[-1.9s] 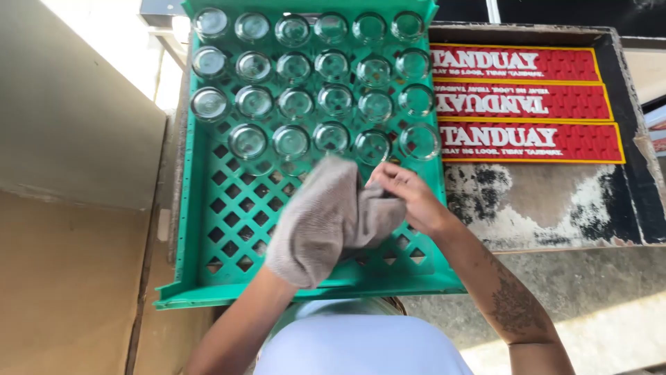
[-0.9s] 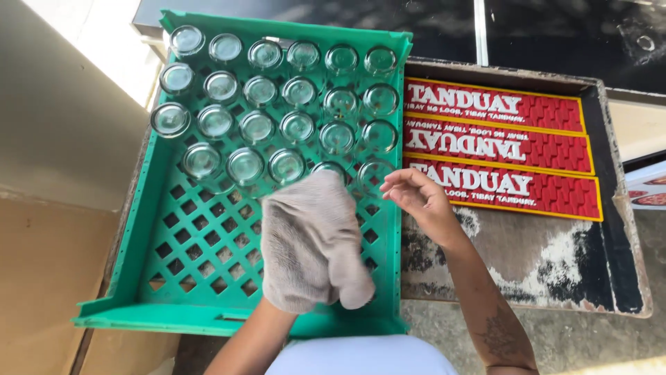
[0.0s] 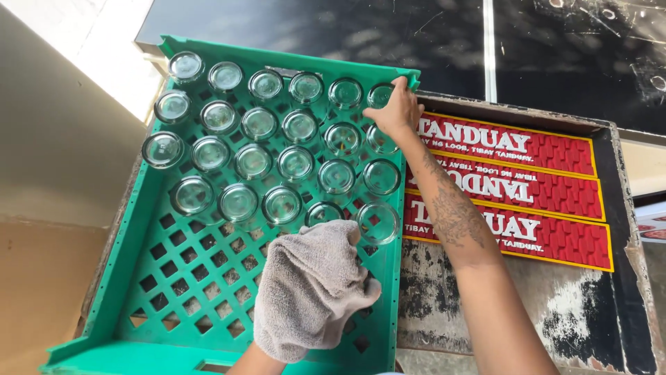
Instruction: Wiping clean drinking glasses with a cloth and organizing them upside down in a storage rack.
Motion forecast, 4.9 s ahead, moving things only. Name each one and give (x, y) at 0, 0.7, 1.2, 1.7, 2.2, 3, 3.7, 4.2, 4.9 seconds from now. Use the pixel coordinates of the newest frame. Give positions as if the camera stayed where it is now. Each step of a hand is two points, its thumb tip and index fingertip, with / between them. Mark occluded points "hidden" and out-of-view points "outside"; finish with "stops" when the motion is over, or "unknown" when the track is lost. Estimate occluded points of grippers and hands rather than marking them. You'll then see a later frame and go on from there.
gray cloth: (310, 286) (276, 361) outside outside outside outside outside outside (217, 371)
clear drinking glass: (381, 98) (373, 290) outside outside outside outside outside outside (256, 372)
left hand: (382, 306)/(365, 277) (257, 298)/(316, 288) outside/(316, 374) outside (178, 366)/(195, 347) outside/(231, 336) outside/(252, 350) outside/(253, 358) (268, 352)/(253, 313)
right hand: (364, 114)/(394, 84) (404, 277)/(423, 200) outside/(331, 326) outside/(333, 326) outside/(358, 337) outside/(235, 361) (321, 365)/(290, 336) outside/(323, 303) outside/(274, 332)

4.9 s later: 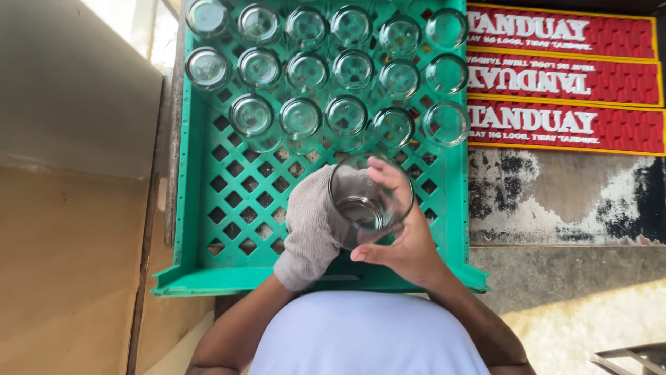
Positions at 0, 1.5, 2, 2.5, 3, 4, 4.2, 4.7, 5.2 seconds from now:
gray cloth: (310, 227) hidden hidden (322, 193) (307, 195) (331, 224) (314, 219) (321, 213) (330, 212)
clear drinking glass: (369, 201) outside outside outside outside stops
clear drinking glass: hidden outside outside outside (443, 138) (378, 203) (348, 184) (401, 177) (405, 197)
right hand: (357, 259)/(374, 173) (407, 13)/outside (364, 9)/outside (369, 23)/outside (529, 94)/(409, 89) (444, 182)/(433, 114) (342, 243)/(393, 157) (410, 207)/(488, 127) (367, 242)/(439, 143)

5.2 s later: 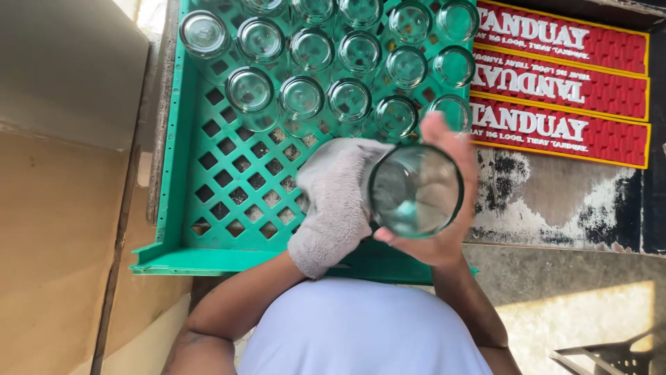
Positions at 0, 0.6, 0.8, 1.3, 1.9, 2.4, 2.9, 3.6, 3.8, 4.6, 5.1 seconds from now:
gray cloth: (333, 203) (339, 203) (325, 221) (311, 185) (334, 223) (323, 208) (323, 202) (318, 197) (324, 217) (318, 210) (315, 209)
clear drinking glass: (414, 192) (408, 173) (372, 178) (425, 178) (428, 204) (409, 196) (416, 182) (402, 177) (402, 185) (401, 180) (387, 184)
left hand: (388, 174)/(394, 158) (419, 211)/(429, 136) (387, 216)/(381, 153) (370, 201)/(343, 150) (363, 253)/(368, 251) (355, 208)/(375, 195) (362, 208)/(368, 157) (369, 227)/(392, 207) (369, 230)/(369, 172) (354, 209)/(406, 183) (350, 198)/(375, 177)
right hand: (373, 236)/(461, 136) (392, 225)/(461, 127) (356, 240)/(411, 139) (440, 207)/(463, 145) (459, 213)/(458, 153) (409, 237)/(448, 154) (406, 222)/(451, 169) (407, 197)/(425, 138) (403, 230)/(435, 173) (399, 219)/(434, 144) (429, 215)/(434, 135)

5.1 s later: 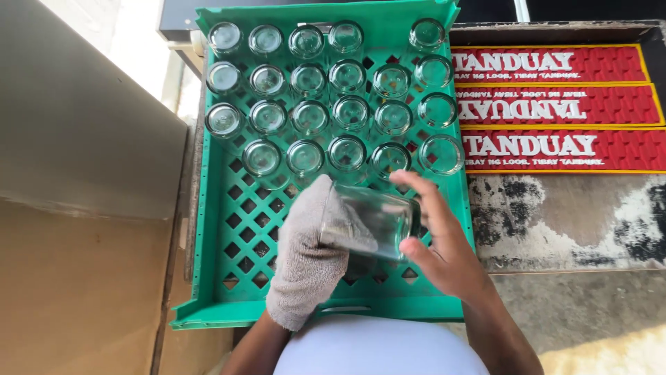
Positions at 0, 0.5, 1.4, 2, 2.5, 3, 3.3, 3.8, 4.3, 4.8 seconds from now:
gray cloth: (310, 250) (301, 259) (314, 233) (314, 247) (318, 255) (310, 252) (294, 256) (298, 266) (323, 276) (322, 305)
clear drinking glass: (369, 222) (375, 234) (379, 205) (367, 210) (364, 213) (347, 207) (334, 208) (342, 218) (362, 227) (338, 238)
left hand: (341, 237)/(356, 217) (338, 271)/(381, 259) (347, 225)/(360, 225) (348, 255)/(369, 223) (346, 249)/(373, 227) (334, 233)/(340, 212) (321, 235)/(310, 182) (332, 244)/(327, 209) (361, 267)/(371, 236) (364, 267)/(354, 244)
right hand: (401, 244)/(403, 176) (389, 277)/(391, 233) (428, 224)/(405, 157) (376, 262)/(373, 186) (374, 231)/(380, 180) (353, 241)/(377, 177) (340, 248)/(366, 178) (353, 278)/(365, 198) (380, 276)/(382, 195) (341, 305)/(356, 209)

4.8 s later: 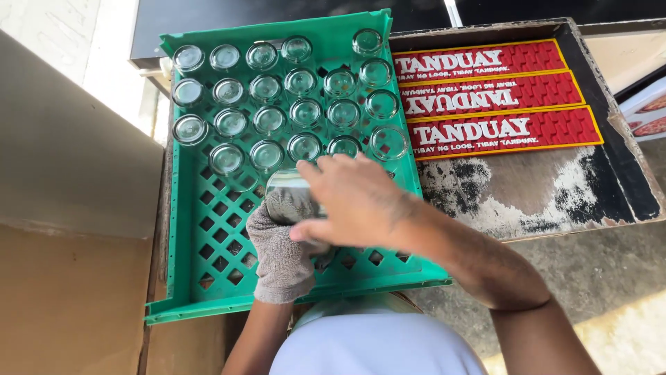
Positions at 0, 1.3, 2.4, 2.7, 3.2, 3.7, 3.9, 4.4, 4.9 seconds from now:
gray cloth: (281, 250) (302, 235) (270, 216) (252, 210) (247, 204) (241, 198) (238, 195) (277, 233) (271, 229)
clear drinking glass: (297, 198) (356, 209) (328, 30) (321, 43) (328, 45) stops
clear drinking glass: (297, 52) (297, 52) (297, 52) (297, 52) (297, 52) (289, 18) (324, 81) (347, 215) (341, 197)
left hand: (316, 214)/(305, 193) (331, 243)/(353, 201) (301, 218)/(294, 199) (273, 212)/(269, 198) unknown
right hand: (295, 243)/(304, 164) (380, 236)/(358, 207) (320, 45)/(326, 1) (313, 62)/(316, 21) (268, 56)/(294, 17) (274, 32)/outside (309, 84)/outside (361, 224)/(360, 156) (353, 197)/(354, 146)

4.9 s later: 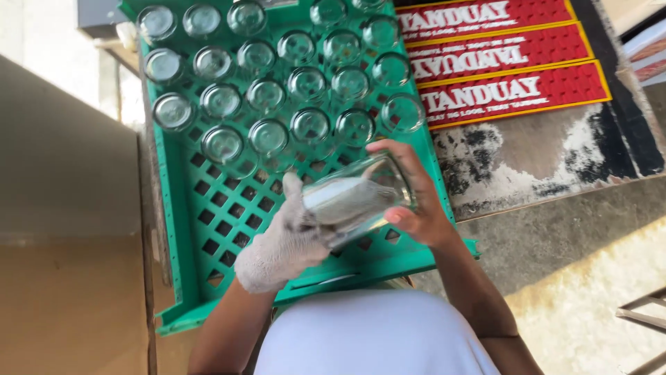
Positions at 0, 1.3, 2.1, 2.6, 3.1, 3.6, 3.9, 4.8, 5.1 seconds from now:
gray cloth: (286, 242) (305, 245) (301, 235) (304, 240) (298, 249) (329, 253) (322, 259) outside outside
clear drinking glass: (357, 198) (368, 207) (357, 198) (355, 189) (355, 206) (421, 202) (472, 264) outside outside
left hand: (316, 215)/(330, 193) (325, 238)/(361, 211) (332, 240)/(359, 202) (343, 251)/(370, 205) (353, 253)/(373, 219) (360, 272)/(383, 247) (367, 277)/(371, 259) outside outside
right hand: (388, 214)/(377, 149) (424, 205)/(359, 145) (387, 205)/(356, 149) (388, 218)/(361, 134) (382, 237)/(373, 145) (471, 217)/(442, 156) (536, 304)/(524, 202) outside outside

